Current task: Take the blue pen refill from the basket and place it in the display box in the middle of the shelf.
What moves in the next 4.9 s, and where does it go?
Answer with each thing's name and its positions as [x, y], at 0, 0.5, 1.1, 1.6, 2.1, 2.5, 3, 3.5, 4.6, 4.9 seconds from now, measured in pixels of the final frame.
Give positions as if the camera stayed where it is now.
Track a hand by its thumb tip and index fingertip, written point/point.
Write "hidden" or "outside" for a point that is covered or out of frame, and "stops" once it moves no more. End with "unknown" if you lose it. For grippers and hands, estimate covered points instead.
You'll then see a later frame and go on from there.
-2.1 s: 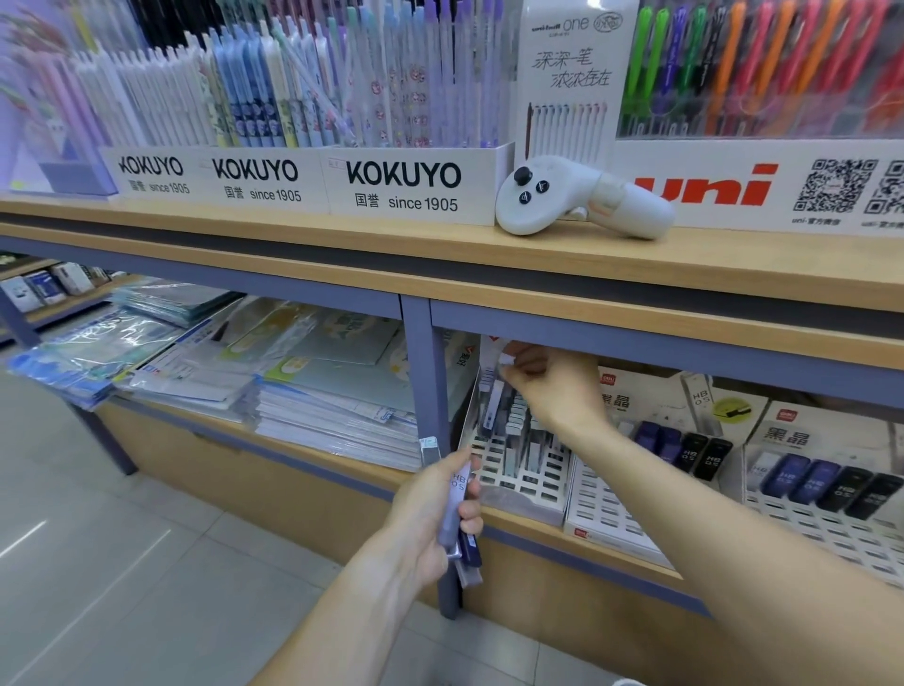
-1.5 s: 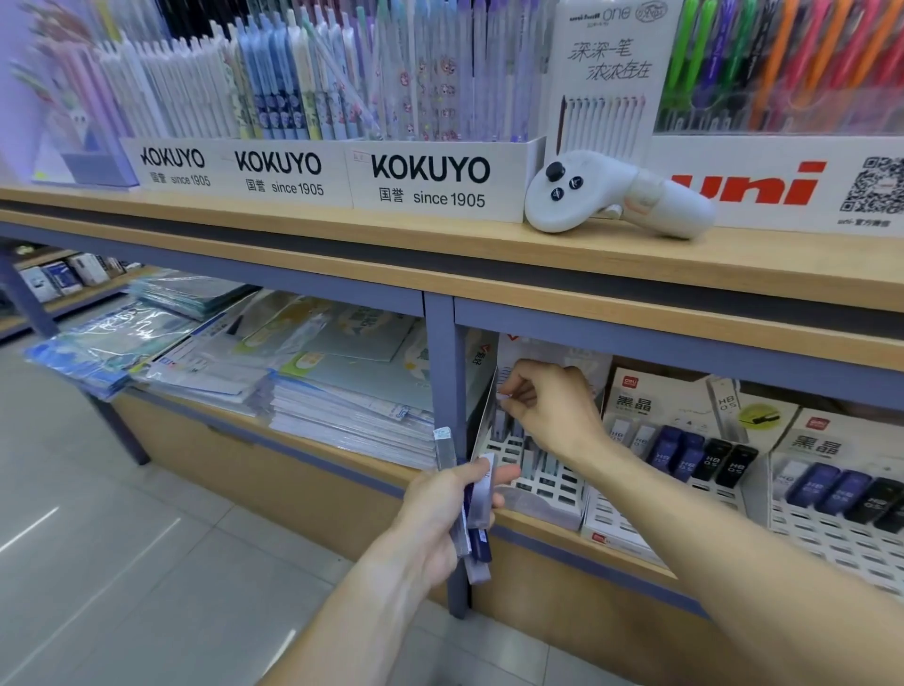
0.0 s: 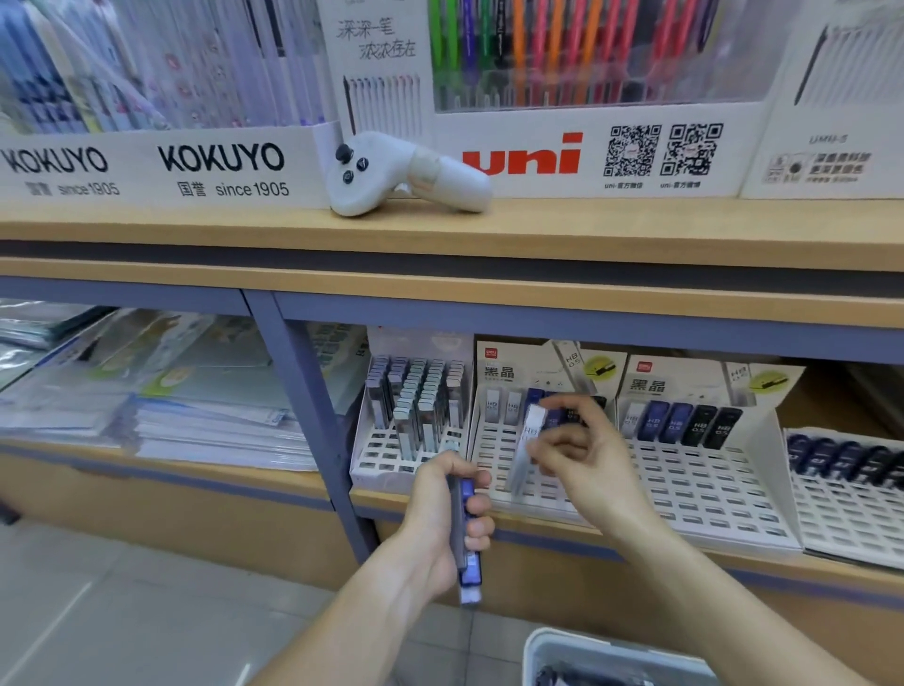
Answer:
blue lead refill case: [469, 530] [480, 533] [444, 520] [413, 535] [387, 504] [388, 489] [416, 515] [490, 476] [529, 420] [531, 417]
translucent white lead refill case: [527, 447] [491, 411] hidden hidden hidden hidden [492, 408] stops
translucent white lead refill case: [469, 590] [486, 564] [451, 574] [422, 582] [409, 536] [402, 537] [426, 564] [451, 529] [466, 490] [464, 472]
gray lead case with mint cap: [456, 523] [461, 485] [458, 449] [446, 419] [439, 423] [423, 434] stops
left hand: [479, 469]/[490, 482] [473, 456]/[487, 453] [471, 452]/[468, 445] [399, 493]/[418, 485] [370, 486]/[387, 473] [377, 468]/[402, 460] [413, 472]/[436, 470] [447, 466]/[472, 471] [471, 473]/[472, 458] [475, 462]/[469, 442]
right hand: [530, 441]/[541, 404] [495, 408]/[490, 390] [439, 429]/[462, 422] [460, 396]/[472, 373] [455, 408]/[456, 389] [430, 422]/[421, 410] [395, 502]/[411, 481] [491, 481]/[488, 433] [541, 426]/[535, 394] [490, 440]/[487, 424]

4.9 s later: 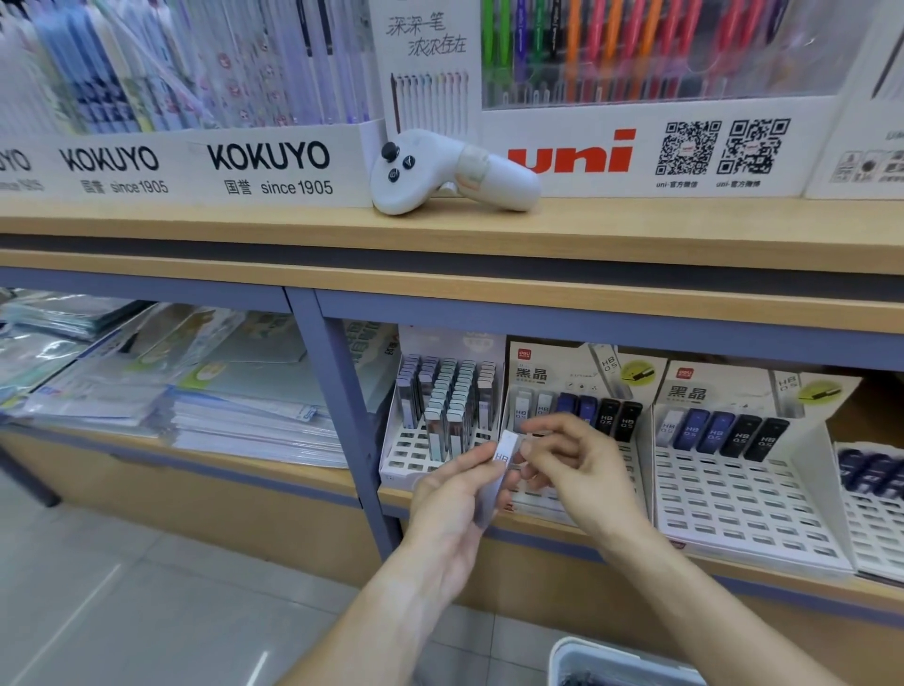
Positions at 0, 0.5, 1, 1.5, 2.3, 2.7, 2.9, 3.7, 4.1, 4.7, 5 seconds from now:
translucent white lead refill case: [496, 477] [543, 413] stops
clear lead case with lavender cap: hidden hidden hidden hidden hidden hidden hidden hidden hidden outside [699, 685]
left hand: [509, 467]/[502, 446] [509, 479]/[495, 451] [511, 481]/[505, 458] [517, 481]/[511, 457] [629, 683]/[638, 640] outside outside outside outside outside [724, 681]/outside
right hand: [524, 446]/[521, 429] [560, 404]/[573, 389] [553, 414]/[549, 401] [554, 413]/[546, 399] outside outside outside outside outside outside outside

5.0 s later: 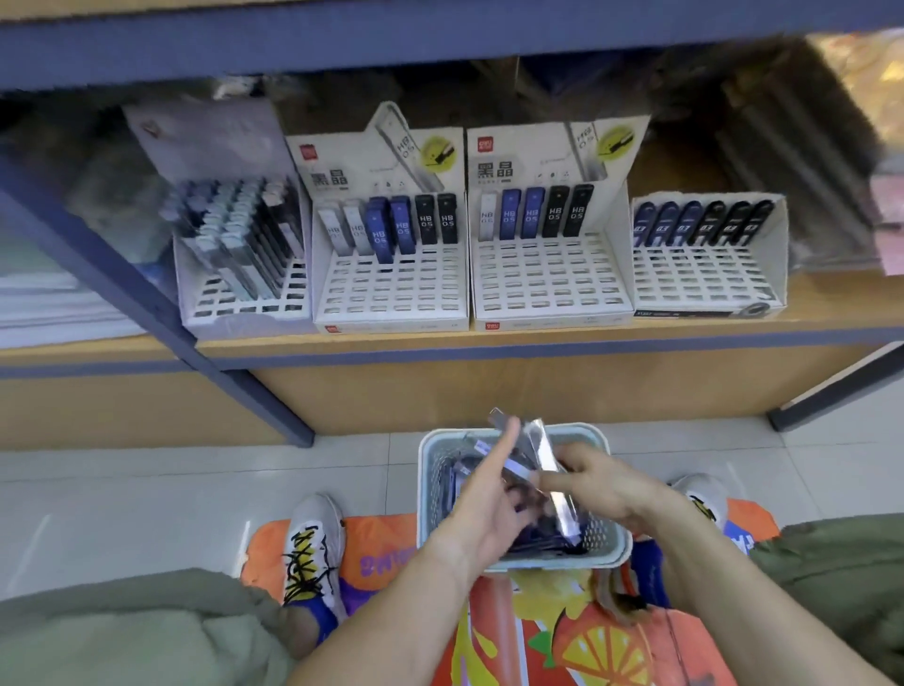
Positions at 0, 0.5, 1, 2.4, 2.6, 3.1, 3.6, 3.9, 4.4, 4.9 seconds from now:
clear lead case with lavender cap: [511, 431] [389, 345] [266, 237] [175, 229] [173, 235] [179, 239] [192, 234] hidden hidden hidden
clear lead case with lavender cap: hidden [366, 353] [263, 313] [170, 322] [158, 320] [157, 316] [152, 296] [160, 291] [223, 249] [180, 269]
clear lead case with lavender cap: [504, 461] [340, 346] [231, 316] [149, 334] [139, 334] [142, 333] [137, 318] [136, 307] [144, 313] [114, 308]
clear lead case with lavender cap: [552, 478] [392, 378] [291, 343] [203, 361] [191, 368] [184, 375] [178, 375] [169, 378] [174, 370] [170, 366]
left hand: [527, 422]/[552, 447] [342, 292]/[392, 329] [225, 273]/[261, 289] [158, 304]/[181, 297] [154, 299]/[172, 298] [152, 295]/[175, 301] [146, 277]/[189, 279] [151, 262]/[187, 280] [164, 262]/[202, 276] [164, 256]/[177, 280]
right hand: [528, 478]/[530, 483] [352, 330]/[344, 370] [271, 237]/[282, 302] [170, 205]/[162, 192] [170, 209]/[159, 203] [175, 216]/[166, 210] [209, 207]/[178, 189] [131, 244]/[169, 225] [249, 221]/[242, 193] [227, 293]/[243, 263]

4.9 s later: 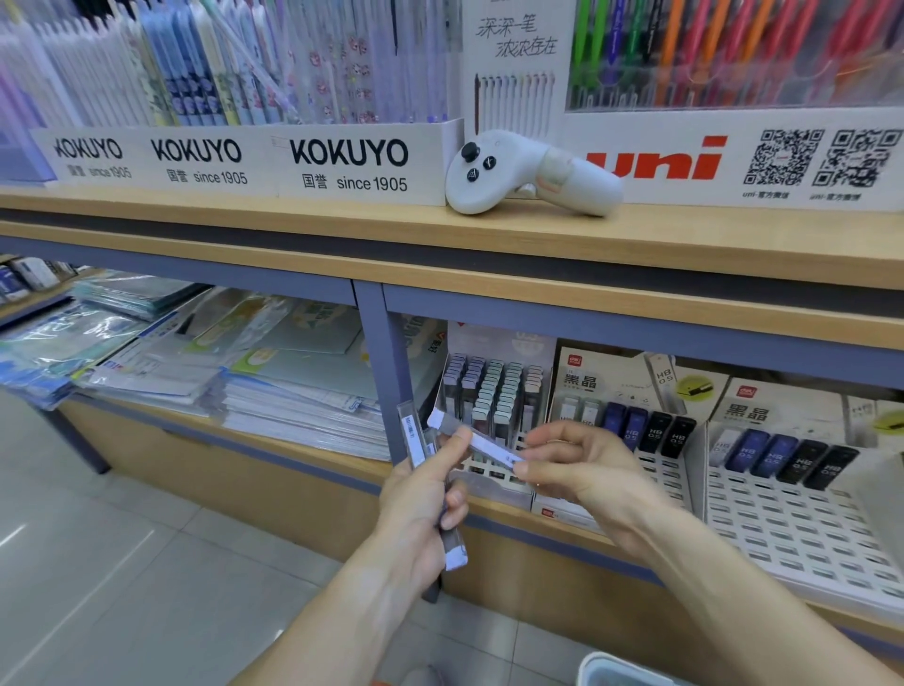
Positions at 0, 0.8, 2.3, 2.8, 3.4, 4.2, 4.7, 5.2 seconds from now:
clear lead case with lavender cap: [476, 441] [455, 391] hidden hidden hidden hidden hidden hidden
clear lead case with lavender cap: [420, 460] [427, 473] [456, 430] [477, 435] [456, 396] [458, 412] hidden hidden
clear lead case with lavender cap: [445, 523] [437, 538] [424, 495] [431, 495] [410, 473] [416, 455] [424, 434] [450, 403]
left hand: [477, 432]/[462, 445] [424, 454]/[468, 466] [461, 430]/[457, 434] [471, 428]/[474, 441] [392, 444]/[412, 442] [400, 447]/[403, 438] [406, 438]/[404, 439] [417, 457]/[415, 455]
right hand: [513, 475]/[522, 448] [468, 360]/[472, 350] [498, 449]/[504, 438] [473, 390]/[478, 371] [454, 370]/[461, 364] [461, 386]/[460, 386] [486, 391]/[481, 377] [479, 374]/[485, 367]

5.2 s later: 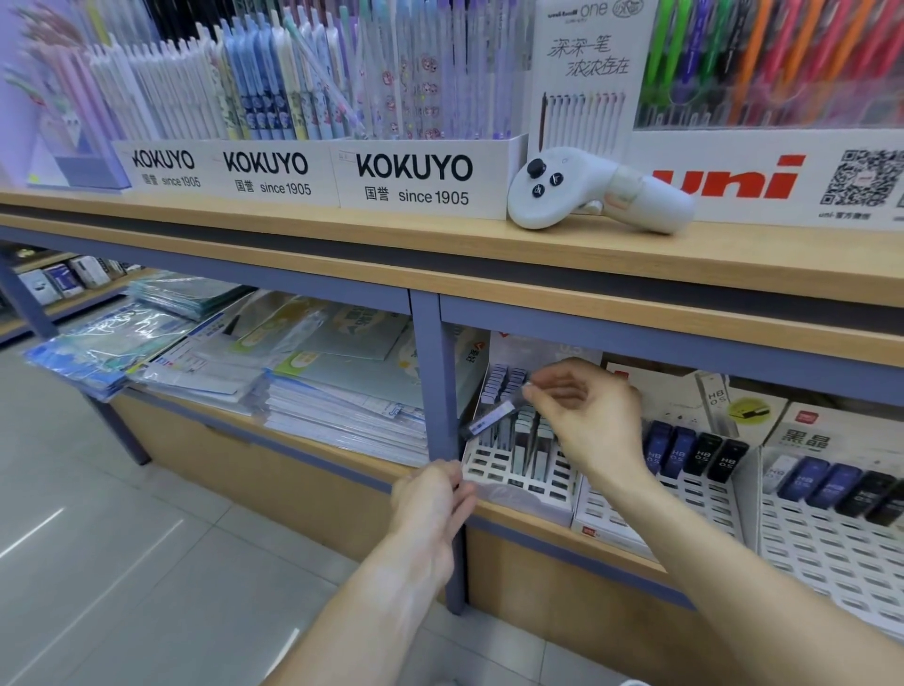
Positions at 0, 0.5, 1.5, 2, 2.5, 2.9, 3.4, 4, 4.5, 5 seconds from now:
left hand: [460, 467]/[457, 464] [457, 475]/[461, 465] [473, 450]/[482, 385] [539, 474]/[549, 423] outside outside outside outside outside outside
right hand: [527, 387]/[532, 380] [511, 404]/[505, 394] [532, 411]/[514, 397] [576, 474]/[570, 447] outside outside outside outside outside outside

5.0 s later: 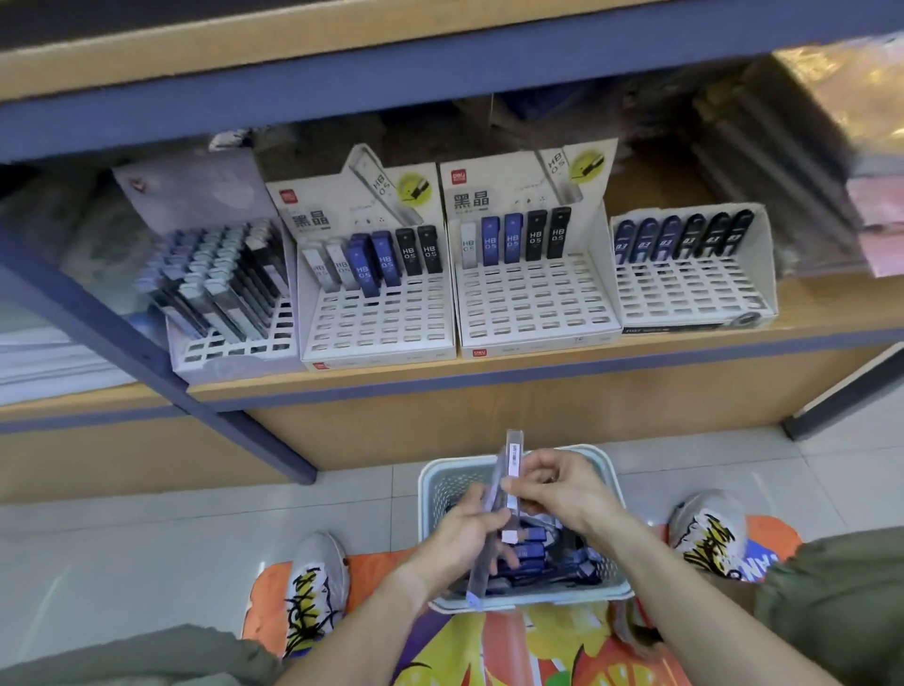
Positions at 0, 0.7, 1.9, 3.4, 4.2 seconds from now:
clear lead case with pink cap: [515, 478] [481, 411] [300, 271] [264, 293] [252, 270]
clear lead case with pink cap and white label: [513, 485] [450, 399] [257, 328] [216, 316] [200, 327]
clear lead case with lavender cap: [487, 535] [410, 444] [230, 403] [205, 402] [186, 416]
left hand: [507, 509]/[509, 492] [437, 409]/[448, 406] [256, 333]/[263, 341] [225, 327]/[238, 331] [200, 333]/[200, 333]
right hand: [501, 485]/[512, 483] [462, 371]/[463, 401] [307, 255]/[303, 229] [262, 261]/[281, 246] [263, 244]/[255, 220]

